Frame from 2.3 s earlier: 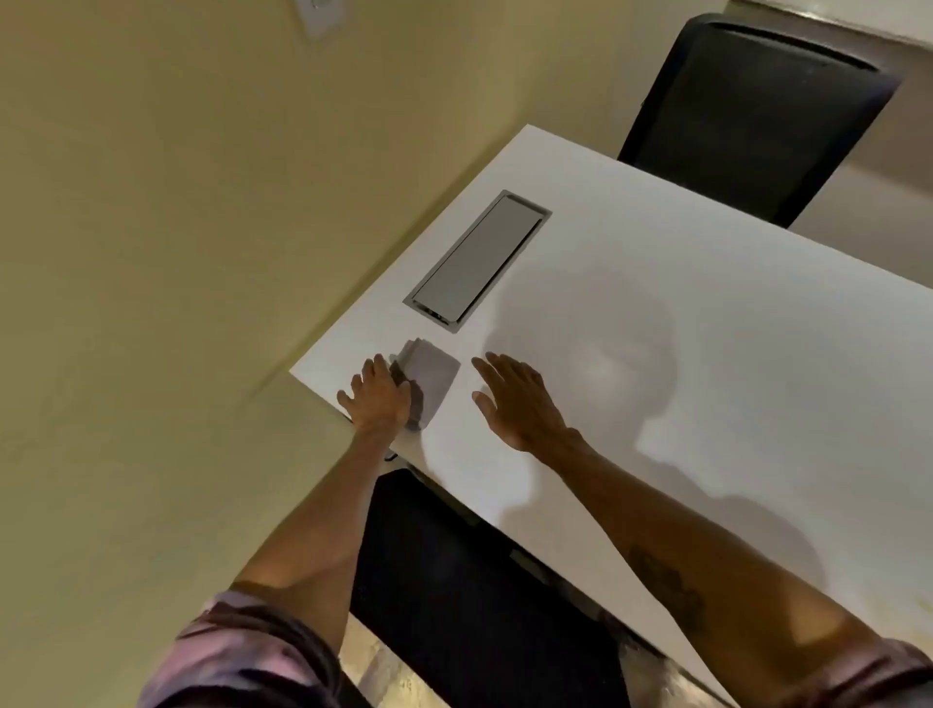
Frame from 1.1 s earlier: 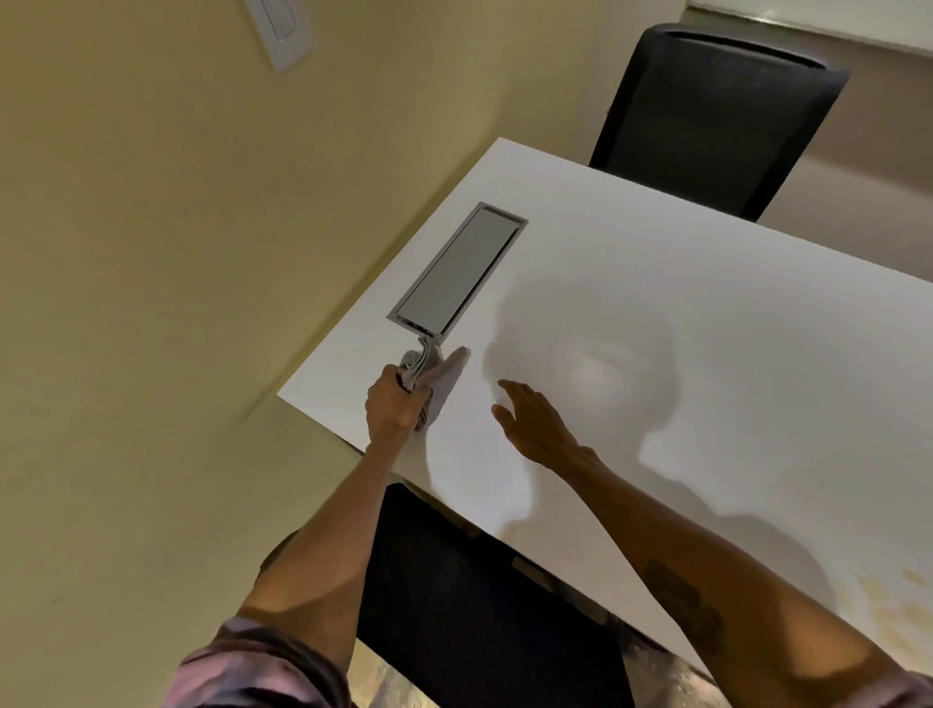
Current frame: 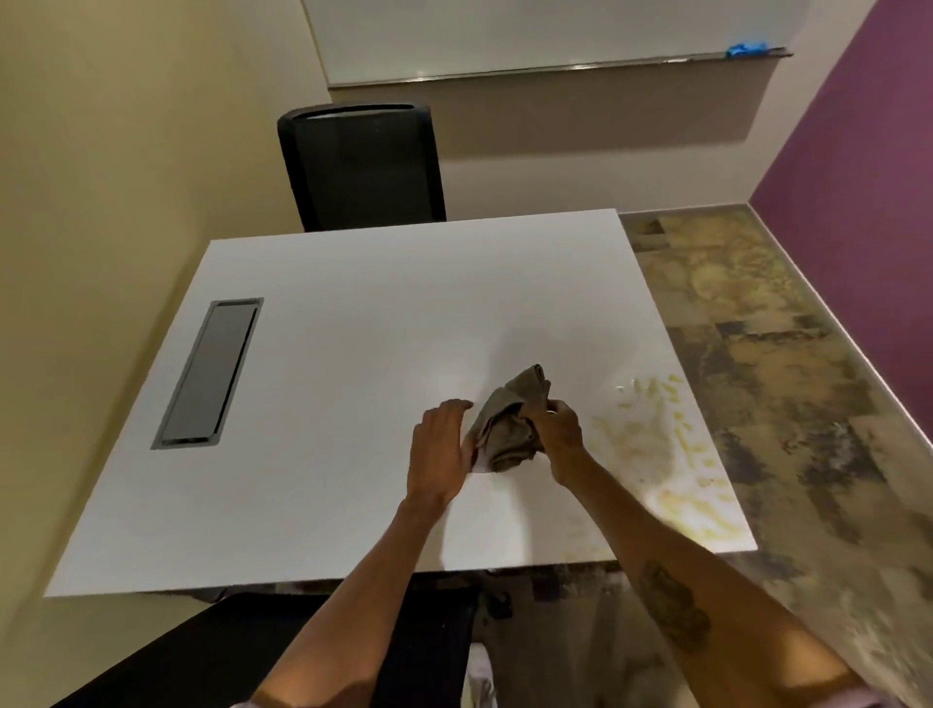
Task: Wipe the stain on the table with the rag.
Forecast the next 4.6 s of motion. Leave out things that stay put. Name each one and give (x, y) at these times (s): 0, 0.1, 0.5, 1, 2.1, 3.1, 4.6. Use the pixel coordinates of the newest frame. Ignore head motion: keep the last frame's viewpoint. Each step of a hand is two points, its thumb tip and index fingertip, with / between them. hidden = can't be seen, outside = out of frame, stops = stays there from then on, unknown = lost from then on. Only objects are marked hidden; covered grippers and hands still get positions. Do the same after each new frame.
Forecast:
gray cloth rag: (509, 420) (524, 424) (571, 439) (614, 457) (767, 526) (725, 514) (714, 481)
left hand: (478, 428)/(473, 410) (492, 438)/(473, 414) (545, 466)/(527, 439) (605, 437)/(601, 434) (635, 476)/(628, 476) (566, 456)/(549, 429) (559, 446)/(549, 422)
right hand: (524, 403)/(535, 407) (545, 408)/(552, 410) (594, 426)/(594, 434) (625, 452)/(632, 447) (761, 532)/(791, 534) (717, 493)/(748, 511) (699, 461)/(735, 449)

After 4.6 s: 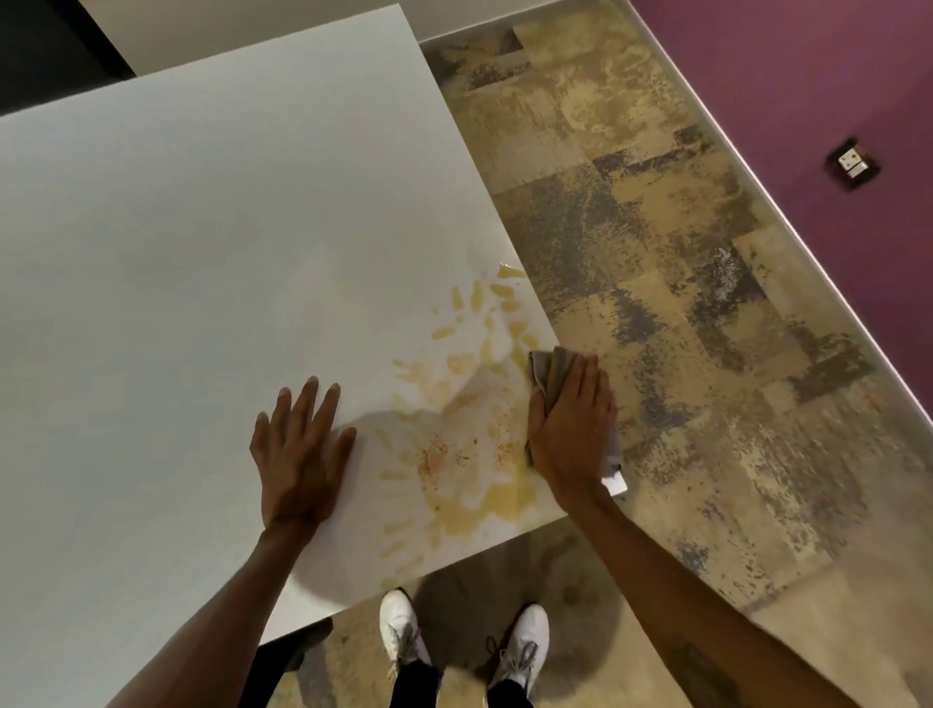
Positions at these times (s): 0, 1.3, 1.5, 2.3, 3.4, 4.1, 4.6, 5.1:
gray cloth rag: (564, 406) (568, 386) (550, 348) (485, 274) (520, 472) (482, 356) (459, 282) (427, 358)
right hand: (538, 390)/(583, 359) (557, 364)/(592, 359) (547, 323)/(571, 326) (464, 262)/(479, 232) (496, 467)/(505, 413) (460, 339)/(501, 313) (429, 269)/(460, 241) (402, 362)/(396, 311)

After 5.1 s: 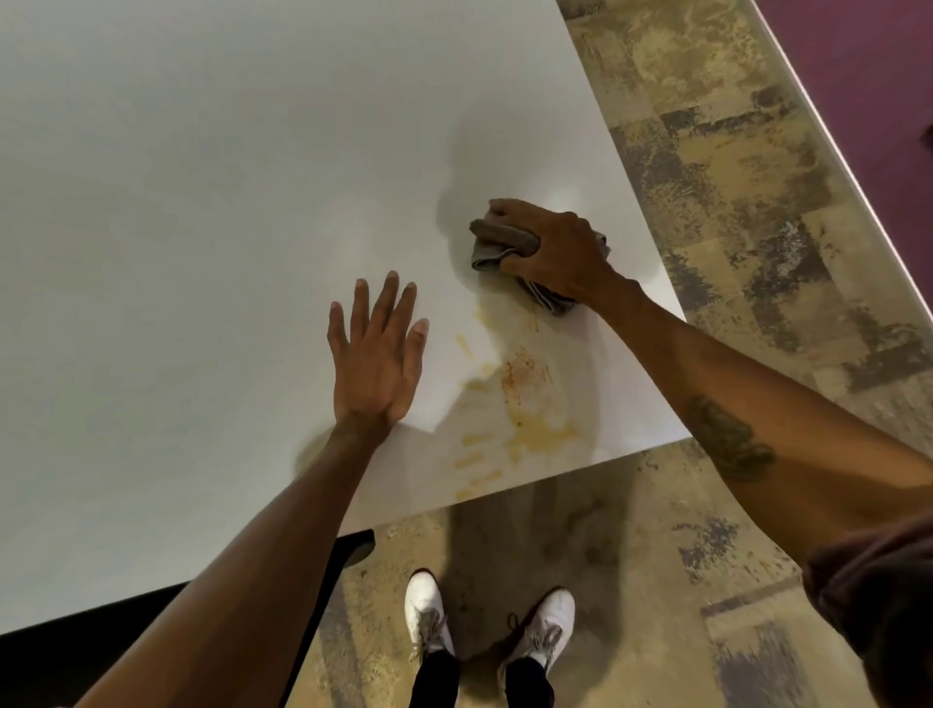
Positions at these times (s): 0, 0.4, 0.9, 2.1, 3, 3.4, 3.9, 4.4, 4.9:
gray cloth rag: (525, 263) (535, 363) (554, 431) (484, 281) (471, 511) (485, 519) (558, 485) (718, 446) (633, 471)
left hand: (416, 323)/(405, 287) (411, 330)/(407, 294) (379, 379)/(370, 339) (359, 371)/(349, 331) (357, 376)/(351, 336) (366, 380)/(362, 339) (386, 371)/(383, 329) (490, 354)/(473, 313) (499, 359)/(482, 315)
right hand: (500, 263)/(495, 208) (517, 368)/(495, 322) (534, 423)/(536, 379) (457, 262)/(480, 227) (453, 525)/(425, 481) (464, 543)/(431, 530) (543, 491)/(508, 490) (694, 463)/(664, 453) (602, 481)/(572, 475)

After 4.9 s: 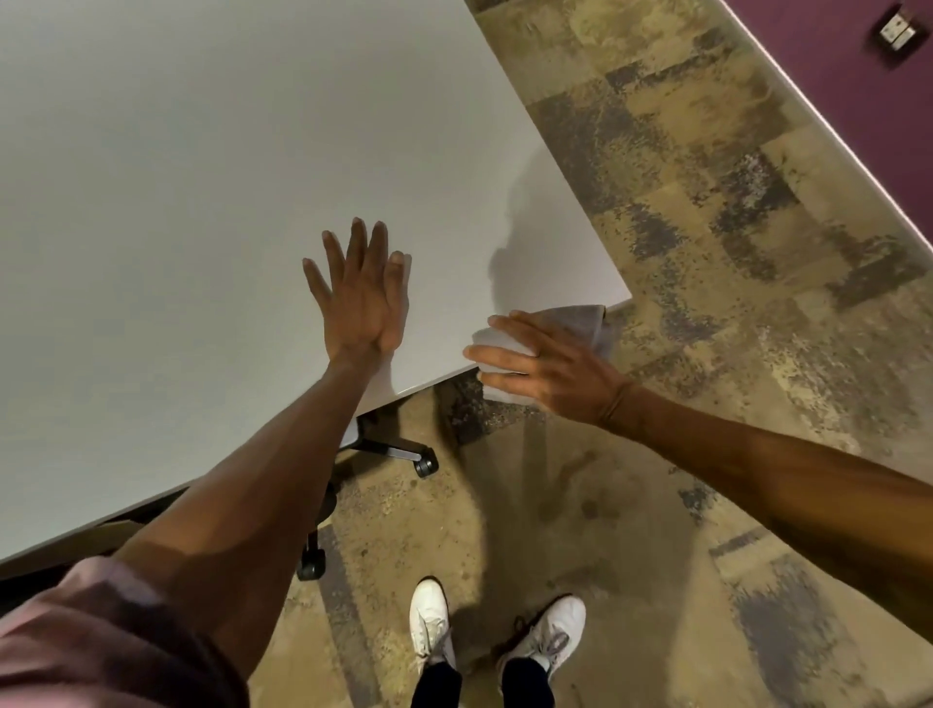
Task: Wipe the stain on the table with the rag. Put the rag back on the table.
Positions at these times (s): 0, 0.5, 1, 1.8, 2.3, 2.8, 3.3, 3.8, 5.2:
gray cloth rag: (539, 352) (445, 385) (542, 344) (691, 307) (630, 283) (601, 236) (540, 134) (515, 85) (492, 214)
left hand: (392, 261)/(377, 228) (385, 259)/(369, 228) (385, 263)/(372, 236) (400, 265)/(373, 246) (402, 263)/(374, 239) (407, 262)/(372, 232) (409, 260)/(372, 228) (407, 258)/(372, 228) (413, 278)/(402, 251)
right hand: (509, 364)/(484, 367) (432, 400)/(403, 406) (523, 378)/(484, 367) (700, 270)/(696, 232) (634, 234)/(628, 223) (594, 187)/(598, 178) (545, 81)/(559, 77) (514, 52)/(527, 22) (542, 177)/(543, 159)

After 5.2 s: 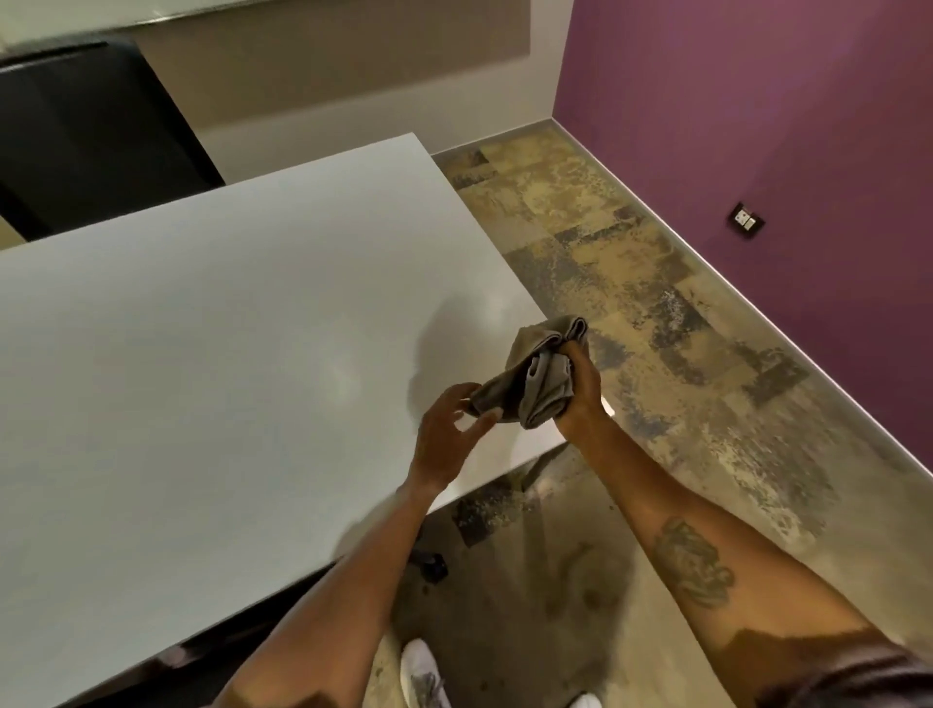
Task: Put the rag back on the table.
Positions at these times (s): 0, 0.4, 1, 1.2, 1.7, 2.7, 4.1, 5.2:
gray cloth rag: (536, 372) (494, 385) (525, 374) (600, 359) (570, 362) (514, 269) (205, 401) outside
left hand: (497, 412)/(485, 395) (464, 385)/(469, 378) (485, 393)/(491, 382) (438, 397)/(433, 376) (397, 410)/(371, 388) (400, 410)/(373, 386) (160, 426)/(162, 414) outside
right hand: (562, 351)/(558, 337) (507, 366)/(506, 355) (524, 362)/(538, 367) (588, 355)/(613, 365) (570, 339)/(583, 352) (516, 250)/(526, 258) (198, 395)/(214, 387) outside

